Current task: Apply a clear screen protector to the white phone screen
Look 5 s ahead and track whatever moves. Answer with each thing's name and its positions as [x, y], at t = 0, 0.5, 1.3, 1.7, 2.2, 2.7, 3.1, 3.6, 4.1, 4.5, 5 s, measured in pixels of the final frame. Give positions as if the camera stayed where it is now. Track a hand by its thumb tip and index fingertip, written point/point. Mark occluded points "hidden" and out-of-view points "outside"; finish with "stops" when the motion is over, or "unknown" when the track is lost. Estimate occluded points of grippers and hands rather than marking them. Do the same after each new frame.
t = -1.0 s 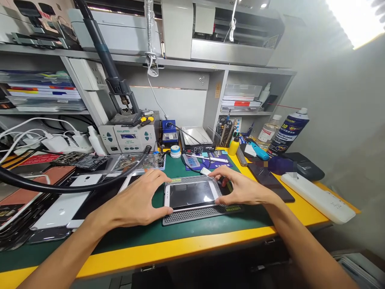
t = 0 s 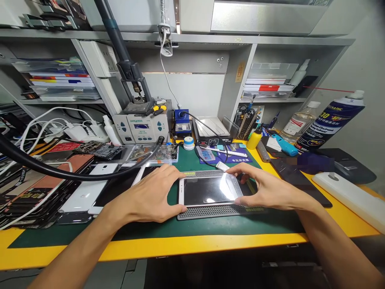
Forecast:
left hand: [185, 209]/[189, 178] [182, 205]/[187, 177] [178, 204]/[186, 178] stops

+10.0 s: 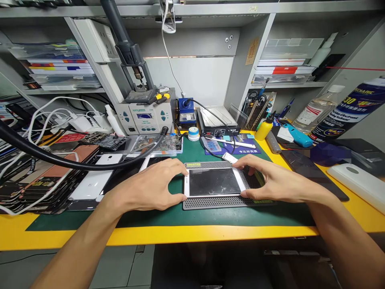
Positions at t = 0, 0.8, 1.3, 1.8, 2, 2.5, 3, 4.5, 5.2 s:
left hand: [185, 195]/[189, 177] [185, 195]/[189, 178] [176, 191]/[190, 185] [174, 191]/[189, 195] [173, 192]/[188, 198] [173, 195]/[189, 202] [173, 196]/[189, 201] stops
right hand: [243, 193]/[236, 169] [242, 194]/[235, 169] [242, 194]/[235, 169] [243, 194]/[235, 169] [244, 194]/[235, 169] [245, 194]/[235, 169] [246, 195]/[235, 169] [248, 197]/[235, 169] [251, 198]/[236, 169]

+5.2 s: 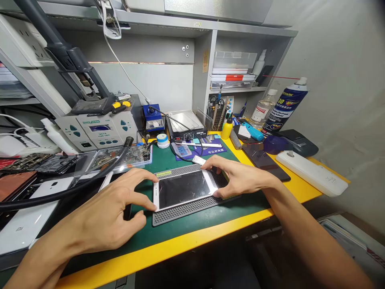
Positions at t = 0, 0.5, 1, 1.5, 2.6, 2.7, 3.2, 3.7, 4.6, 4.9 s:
right hand: [218, 196]/[204, 171] [217, 196]/[203, 170] [216, 196]/[202, 171] [210, 187]/[201, 171] [205, 171]/[201, 170] stops

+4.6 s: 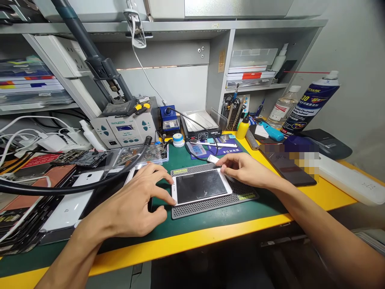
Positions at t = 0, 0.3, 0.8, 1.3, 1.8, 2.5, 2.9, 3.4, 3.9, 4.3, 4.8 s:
left hand: [158, 208]/[176, 211] [158, 208]/[176, 210] [159, 210]/[179, 210] [160, 210]/[183, 207] [160, 211]/[185, 206] [162, 209]/[188, 205] [163, 208]/[192, 203] [167, 207]/[196, 202] [170, 208]/[200, 202] [176, 206]/[205, 201] [184, 207]/[212, 200]

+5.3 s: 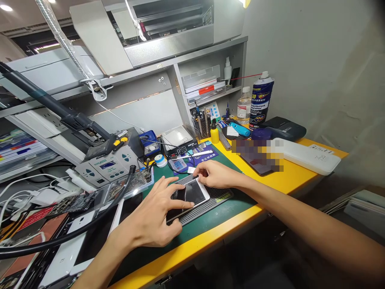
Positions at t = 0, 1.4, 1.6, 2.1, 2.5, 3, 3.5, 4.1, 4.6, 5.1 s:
left hand: [171, 222]/[195, 208] [180, 218]/[203, 204] [181, 218]/[204, 204] [182, 216]/[205, 203] [182, 216]/[205, 203] [185, 214]/[209, 201] [189, 212]/[209, 200] [192, 209]/[210, 199] [166, 207]/[169, 185] [168, 224]/[167, 190]
right hand: [201, 179]/[195, 178] [202, 179]/[195, 178] [202, 179]/[194, 177] [202, 178]/[195, 177] [201, 175]/[195, 174] [201, 174]/[193, 173] [201, 174]/[194, 173] [201, 174]/[194, 174] [204, 171]/[195, 173] [200, 170]/[195, 174]

